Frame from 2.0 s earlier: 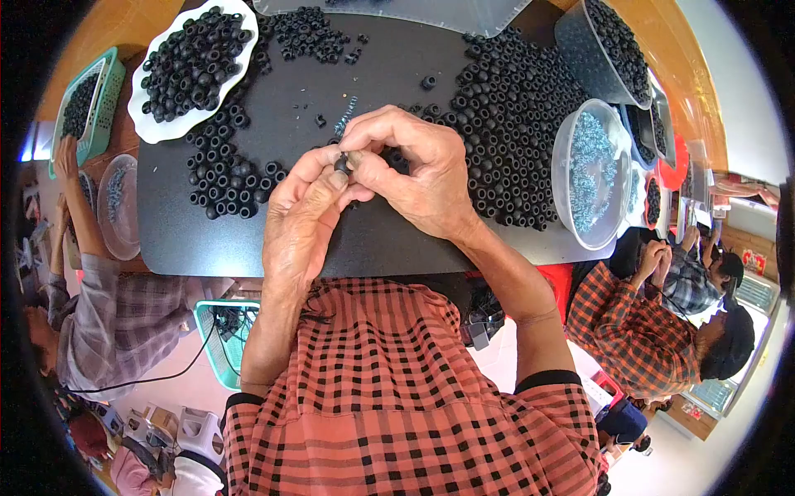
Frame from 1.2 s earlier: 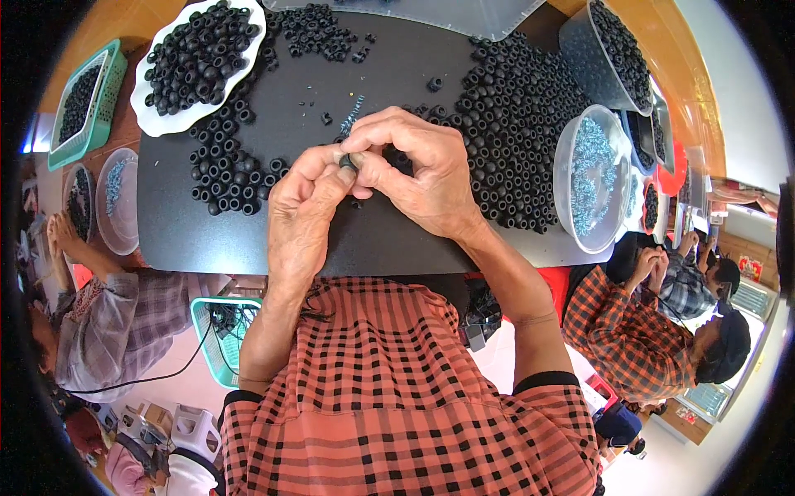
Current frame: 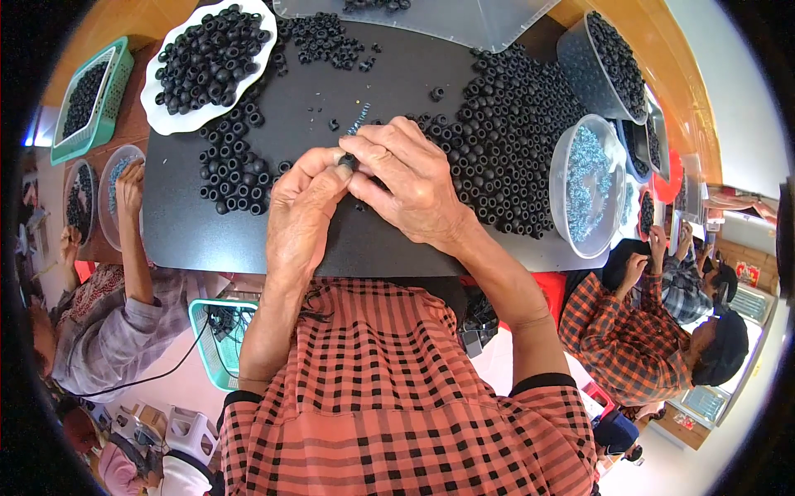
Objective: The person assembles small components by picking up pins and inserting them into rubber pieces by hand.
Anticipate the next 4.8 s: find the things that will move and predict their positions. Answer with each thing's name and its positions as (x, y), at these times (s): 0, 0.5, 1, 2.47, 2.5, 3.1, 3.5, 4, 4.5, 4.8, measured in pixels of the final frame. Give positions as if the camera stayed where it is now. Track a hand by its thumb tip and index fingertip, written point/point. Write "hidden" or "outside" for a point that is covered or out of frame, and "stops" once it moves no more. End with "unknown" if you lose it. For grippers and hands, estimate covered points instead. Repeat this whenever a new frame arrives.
black round rubber piece: (348, 162) (349, 162) (360, 146) hidden hidden hidden hidden hidden hidden hidden
left hand: (336, 169)/(349, 156) (337, 169)/(353, 162) (333, 168)/(354, 159) outside/(521, 474) outside/(532, 475) (415, 312)/(434, 292) (361, 233)/(376, 222) (336, 210)/(355, 204) (339, 208)/(353, 203) (342, 208)/(355, 201)
right hand: (351, 180)/(349, 143) (352, 180)/(347, 146) (360, 158)/(361, 134) (365, 113)/(357, 105) (356, 116)/(350, 107) (373, 113)/(363, 103) (367, 110)/(360, 99) (342, 117)/(334, 100) (321, 115)/(316, 104) (274, 128)/(260, 113)

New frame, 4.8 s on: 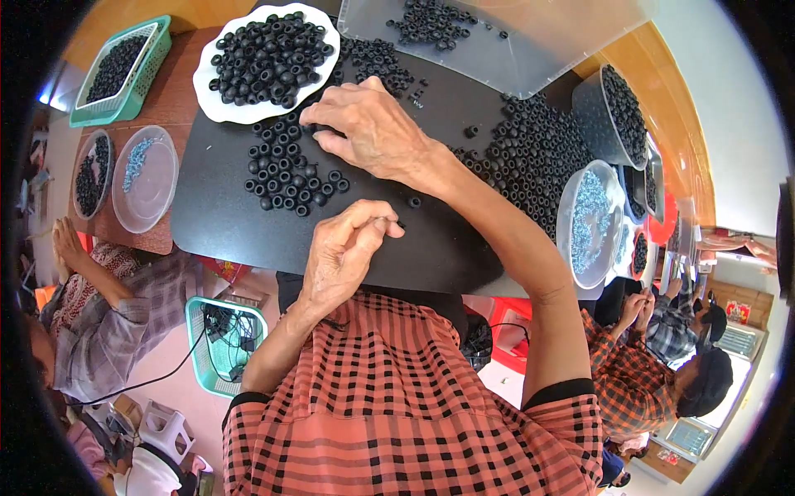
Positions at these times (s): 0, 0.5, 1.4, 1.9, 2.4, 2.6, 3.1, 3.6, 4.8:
black round rubber piece: hidden (349, 154) (376, 182) (376, 198) (376, 205) (385, 206) (383, 206) (383, 203) (377, 191)
left hand: (380, 222)/(391, 217) (341, 205)/(352, 197) (360, 181)/(381, 178) (364, 199)/(379, 193) (372, 208)/(384, 197) (374, 210)/(389, 203) (374, 210)/(389, 201) (374, 207)/(390, 196) (362, 192)/(375, 188)
right hand: (322, 138)/(311, 122) (360, 166)/(353, 145) (386, 187)/(379, 166) (407, 148)/(402, 133) (447, 82)/(445, 69) (451, 78)/(450, 69) (454, 88)/(459, 82) (448, 98)/(452, 90) (387, 202)/(382, 178)

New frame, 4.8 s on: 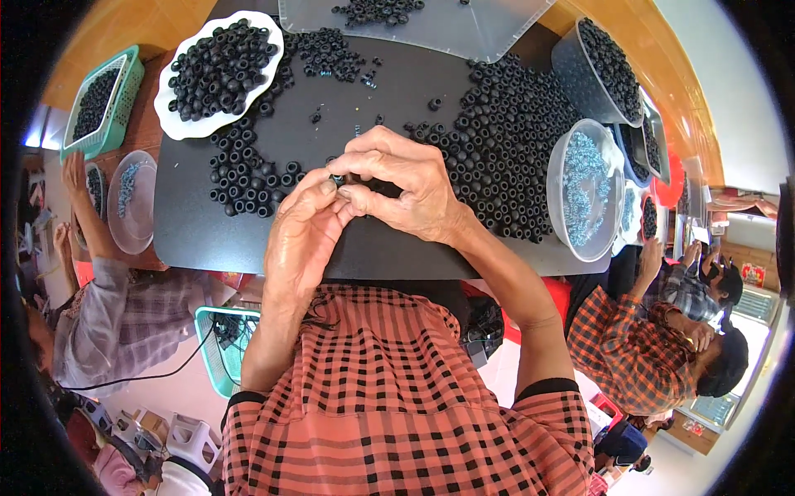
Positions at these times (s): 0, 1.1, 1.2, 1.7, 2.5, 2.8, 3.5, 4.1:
black round rubber piece: (337, 181) (334, 201) (331, 196) (334, 182) (338, 186) (338, 186) (343, 178) (341, 175)
small black pin: (316, 118) hidden hidden (336, 177) hidden hidden hidden hidden
left hand: (321, 184)/(334, 178) (326, 205)/(340, 189) (324, 203)/(337, 186) (326, 184)/(342, 169) (333, 189)/(345, 177) (336, 187)/(348, 176) (327, 187)/(342, 175) (325, 181)/(338, 175)
right hand: (346, 191)/(334, 167) (322, 123)/(312, 111) (327, 118)/(317, 109) (349, 180)/(337, 175) (355, 182)/(343, 174) (354, 184)/(342, 173) (350, 191)/(341, 160) (347, 185)/(340, 159)

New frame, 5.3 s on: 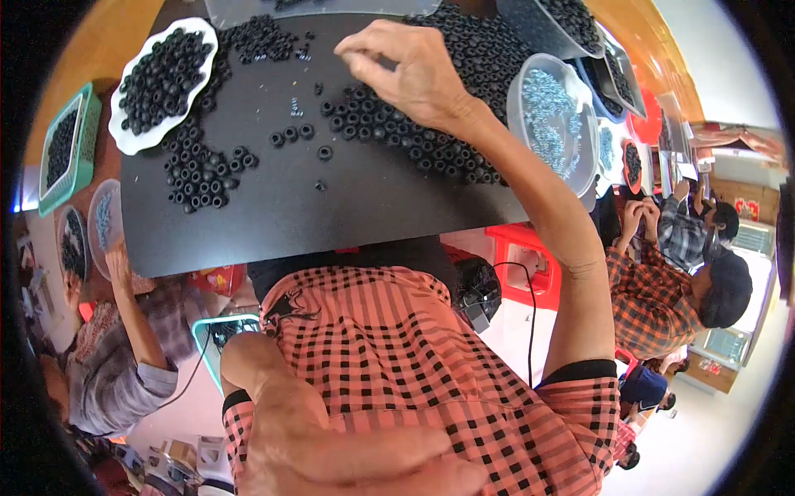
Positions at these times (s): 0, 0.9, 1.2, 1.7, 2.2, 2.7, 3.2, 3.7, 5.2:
left hand: outside/(455, 471) (301, 260)/(307, 230) (277, 183)/(291, 170) (281, 177)/(294, 166) (285, 180)/(297, 169) (281, 178)/(294, 167) (279, 177)/(293, 168) (276, 178)/(289, 167) (260, 149)/(266, 129)
right hand: (350, 60)/(344, 50) (299, 45)/(288, 41) (320, 55)/(310, 50) (318, 76)/(307, 74) (265, 69)/(261, 66) (324, 60)/(316, 57) (316, 77)/(308, 71) (321, 83)/(312, 74) (286, 141)/(274, 127)

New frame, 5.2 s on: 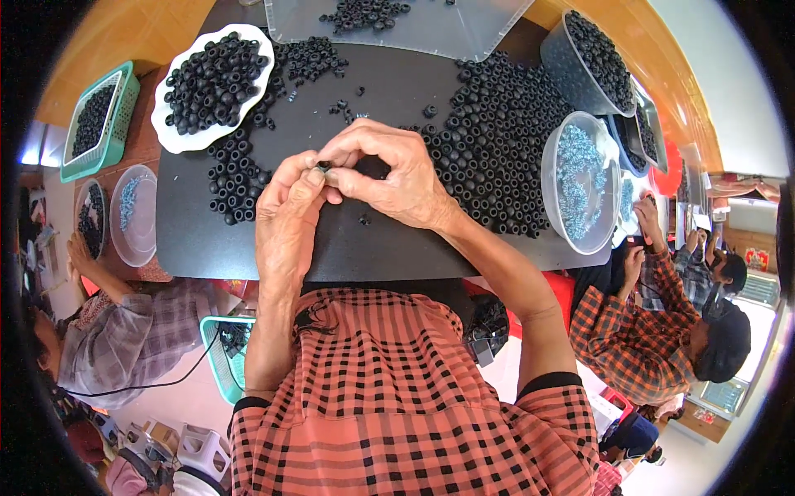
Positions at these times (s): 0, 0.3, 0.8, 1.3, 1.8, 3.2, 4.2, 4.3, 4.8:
black round rubber piece: (322, 167) (321, 189) (332, 198) (330, 196) (329, 194) (324, 184) stops
left hand: (313, 173)/(319, 153) (316, 192)/(321, 178) (329, 202)/(334, 192) (329, 199)/(333, 190) (327, 196)/(332, 189) (320, 187)/(326, 178) (328, 184)/(336, 179) stops
right hand: (339, 170)/(330, 155) (392, 108)/(388, 97) (363, 124)/(359, 111) (373, 134)/(365, 124) (372, 125)/(369, 112) (357, 147)/(354, 133) (344, 178)/(336, 172) (352, 167)/(346, 158) (343, 186)/(337, 174)

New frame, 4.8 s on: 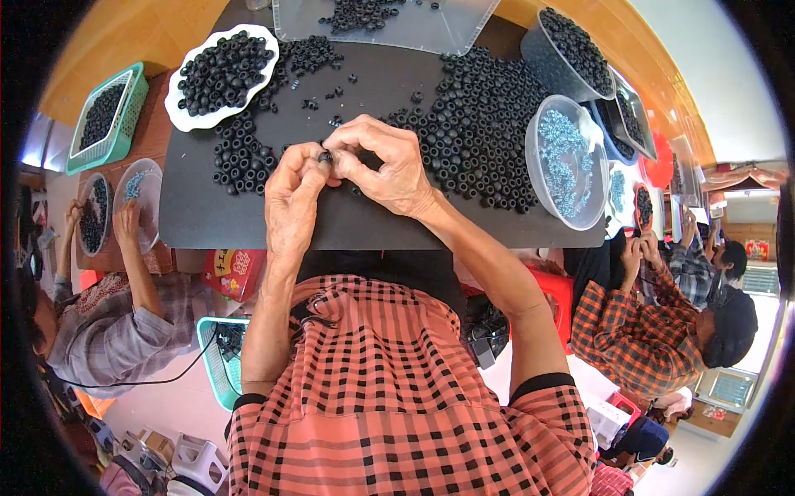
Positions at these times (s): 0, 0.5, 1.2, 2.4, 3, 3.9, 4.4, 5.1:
left hand: (325, 160)/(330, 158) (327, 160)/(334, 157) (330, 173)/(335, 166) (324, 177)/(329, 166) (317, 175)/(325, 160) unknown
right hand: (338, 159)/(332, 146) (359, 136)/(350, 125) (335, 58)/(322, 48) (350, 58)/(342, 55) (362, 76)/(353, 73) (350, 103)/(340, 102) (360, 97)/(353, 94) (354, 93)/(344, 89)

